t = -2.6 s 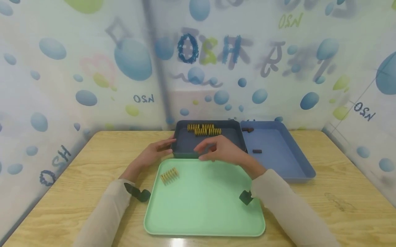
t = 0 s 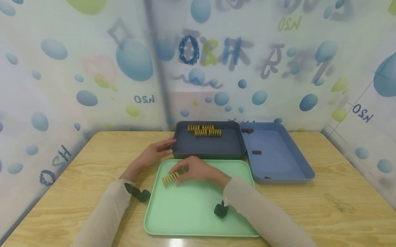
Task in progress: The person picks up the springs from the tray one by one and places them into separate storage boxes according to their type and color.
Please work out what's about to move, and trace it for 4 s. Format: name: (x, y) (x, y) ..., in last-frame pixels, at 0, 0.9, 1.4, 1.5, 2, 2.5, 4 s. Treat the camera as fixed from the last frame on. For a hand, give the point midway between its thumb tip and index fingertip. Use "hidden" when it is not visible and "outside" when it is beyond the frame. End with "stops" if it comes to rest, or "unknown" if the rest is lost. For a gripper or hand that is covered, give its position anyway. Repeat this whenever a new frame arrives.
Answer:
yellow coil spring: (171, 178) (172, 174) (175, 165) (176, 163) (181, 154) (184, 146) (188, 141)
right hand: (169, 179) (169, 175) (174, 165) (175, 163) (179, 154) (182, 147) (186, 142)

